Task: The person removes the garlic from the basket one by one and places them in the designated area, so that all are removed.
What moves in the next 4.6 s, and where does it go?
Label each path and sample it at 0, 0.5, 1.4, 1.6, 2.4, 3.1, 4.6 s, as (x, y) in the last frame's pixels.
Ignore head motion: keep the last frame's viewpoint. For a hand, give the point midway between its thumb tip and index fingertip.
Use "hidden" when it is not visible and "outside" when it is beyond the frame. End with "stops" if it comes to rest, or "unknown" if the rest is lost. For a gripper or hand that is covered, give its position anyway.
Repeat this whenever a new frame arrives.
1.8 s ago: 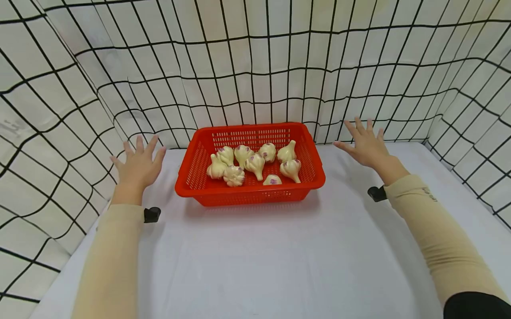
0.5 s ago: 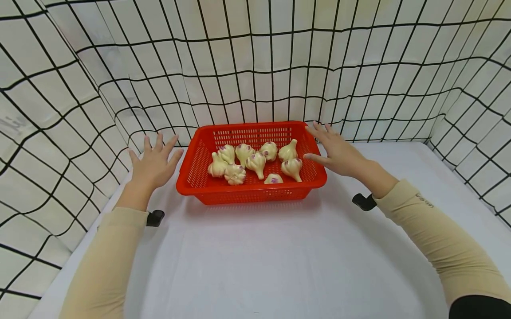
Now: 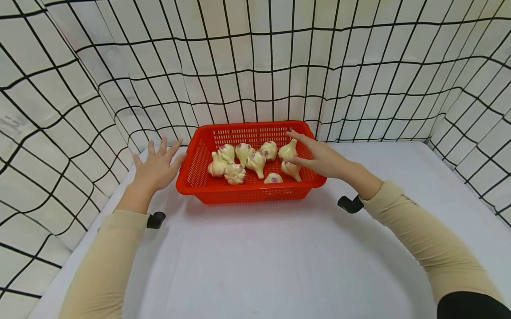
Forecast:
white garlic bulb with purple marks: (273, 179) (273, 179) (273, 179) (272, 178) (272, 176) (274, 165) (301, 148)
right hand: (278, 148) (264, 158) (260, 175) (261, 178) (261, 178) (260, 166) (290, 147)

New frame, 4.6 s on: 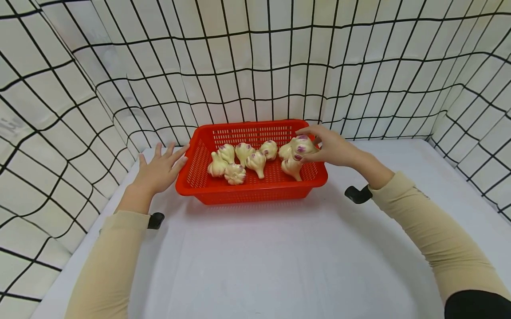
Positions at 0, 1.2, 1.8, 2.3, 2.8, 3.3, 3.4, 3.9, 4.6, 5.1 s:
white garlic bulb with purple marks: (302, 147) (337, 137) (351, 136) (363, 138) (372, 140) (380, 143) (381, 143) (383, 146) (388, 149) (388, 149)
right hand: (290, 147) (323, 138) (337, 136) (348, 137) (357, 139) (364, 140) (365, 141) (367, 144) (376, 146) (375, 147)

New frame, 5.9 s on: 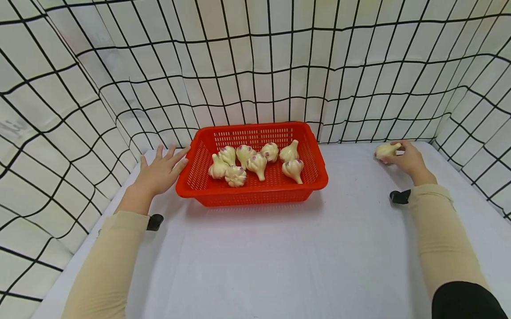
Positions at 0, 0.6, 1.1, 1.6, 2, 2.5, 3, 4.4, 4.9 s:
right hand: (376, 150) (379, 151) (391, 148) (389, 139) (376, 133) (356, 131) (332, 131) (288, 150) (278, 160)

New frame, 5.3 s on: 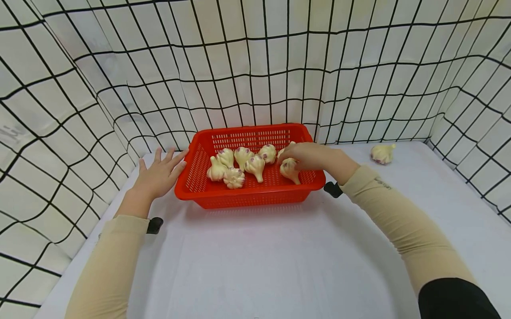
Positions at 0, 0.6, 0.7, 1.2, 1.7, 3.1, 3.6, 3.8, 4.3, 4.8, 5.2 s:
white garlic bulb with long stem: (290, 170) (290, 172) (290, 172) (290, 172) (288, 170) (285, 161) (289, 156) (290, 152) (298, 144) (309, 145) (320, 145)
right hand: (275, 168) (274, 175) (274, 176) (272, 175) (272, 173) (274, 160) (278, 155) (281, 151) (290, 144) (300, 144) (311, 145)

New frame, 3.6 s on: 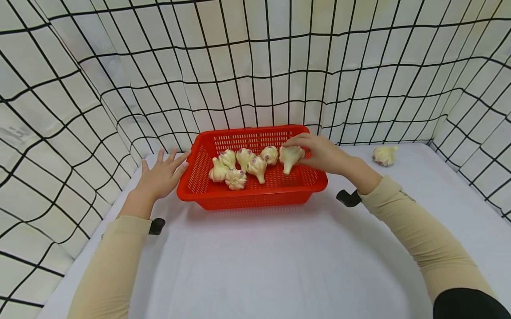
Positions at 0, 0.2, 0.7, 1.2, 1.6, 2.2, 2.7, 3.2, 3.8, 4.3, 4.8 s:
white garlic bulb with long stem: (291, 157) (292, 153) (301, 145) (311, 146) (322, 146) (340, 147) (354, 147) (371, 145) (390, 141) (400, 144) (409, 148)
right hand: (280, 156) (283, 152) (292, 145) (302, 145) (313, 146) (331, 146) (346, 145) (362, 143) (381, 139) (391, 141) (400, 145)

